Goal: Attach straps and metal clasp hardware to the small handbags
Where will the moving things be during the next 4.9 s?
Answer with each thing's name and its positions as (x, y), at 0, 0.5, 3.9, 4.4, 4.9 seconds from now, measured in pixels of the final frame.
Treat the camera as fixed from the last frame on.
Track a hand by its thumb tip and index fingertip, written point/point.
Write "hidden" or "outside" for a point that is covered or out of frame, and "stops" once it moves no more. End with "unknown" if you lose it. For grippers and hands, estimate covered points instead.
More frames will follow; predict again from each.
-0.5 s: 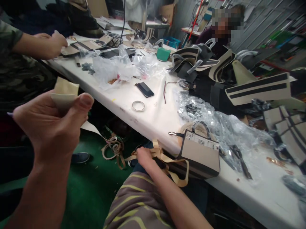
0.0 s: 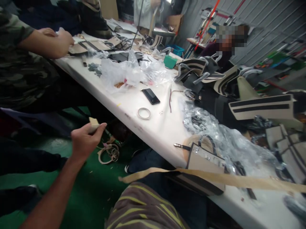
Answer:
long cream adhesive tape strip: (93, 125) (109, 150) hidden (100, 160) (122, 153)
tan tape backing paper strip: (165, 175) (167, 179) (111, 127) (116, 124) hidden
left hand: (104, 124)/(96, 134) (121, 154)/(117, 153) unknown

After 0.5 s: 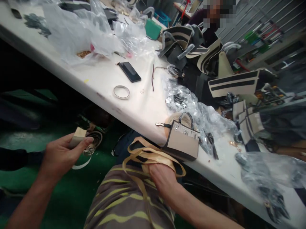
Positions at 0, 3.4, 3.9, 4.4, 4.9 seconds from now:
long cream adhesive tape strip: (79, 137) hidden (76, 149) (100, 139) (148, 136)
tan tape backing paper strip: (151, 158) (88, 113) (94, 109) hidden hidden
right hand: (152, 172)/(148, 169) (91, 104)/(95, 104) (91, 123)/(94, 124) (114, 140)/(112, 131) (158, 142)/(154, 140)

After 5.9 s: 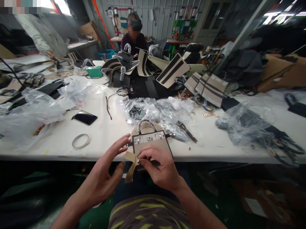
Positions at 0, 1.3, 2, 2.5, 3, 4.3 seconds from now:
long cream adhesive tape strip: (132, 162) (144, 143) (148, 140) (145, 141) (112, 152) (137, 150)
left hand: (124, 162)/(131, 143) (148, 143)/(143, 153) (148, 139)/(145, 143) unknown
right hand: (141, 160)/(139, 162) (154, 140)/(154, 145) (154, 137)/(155, 134) (149, 139)/(149, 144) (145, 149)/(144, 137) (140, 139)/(138, 143)

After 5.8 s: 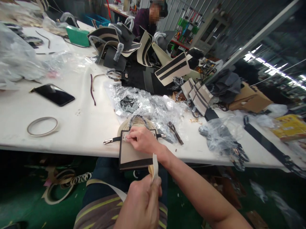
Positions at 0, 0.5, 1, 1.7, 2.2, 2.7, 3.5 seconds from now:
beige striped handbag panel: (135, 151) (135, 151) (135, 151) (135, 151) (135, 151) (142, 148) (154, 152)
long cream adhesive tape strip: (154, 168) (154, 156) (155, 142) (156, 143) (156, 145) (117, 152) (87, 135)
left hand: (157, 171)/(155, 189) (162, 161)/(158, 168) (162, 140)/(160, 150) (163, 142)/(162, 146) (164, 143)/(163, 152) (126, 151)/(119, 150) (102, 136)/(101, 136)
right hand: (127, 138)/(128, 143) (158, 149)/(156, 148) (155, 132)/(152, 135) (156, 131)/(154, 128) (155, 135)/(154, 140) (151, 136)/(154, 132) (181, 148)/(176, 141)

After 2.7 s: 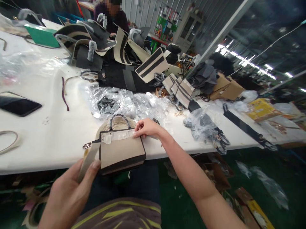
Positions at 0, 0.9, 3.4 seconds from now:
beige striped handbag panel: (122, 151) (133, 147) (181, 88)
long cream adhesive tape strip: (90, 160) outside (94, 137)
left hand: (99, 157)/(95, 157) (64, 145)/(69, 145) (89, 140)/(91, 150)
right hand: (132, 136)/(136, 132) (156, 143)/(154, 138) (120, 142)/(120, 133)

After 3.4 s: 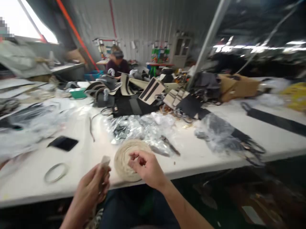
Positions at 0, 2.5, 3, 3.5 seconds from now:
long cream adhesive tape strip: (104, 165) hidden hidden outside
black handbag panel with handle: (227, 132) (229, 124) outside hidden
right hand: (126, 166)/(127, 158) (251, 140)/(257, 142) unknown

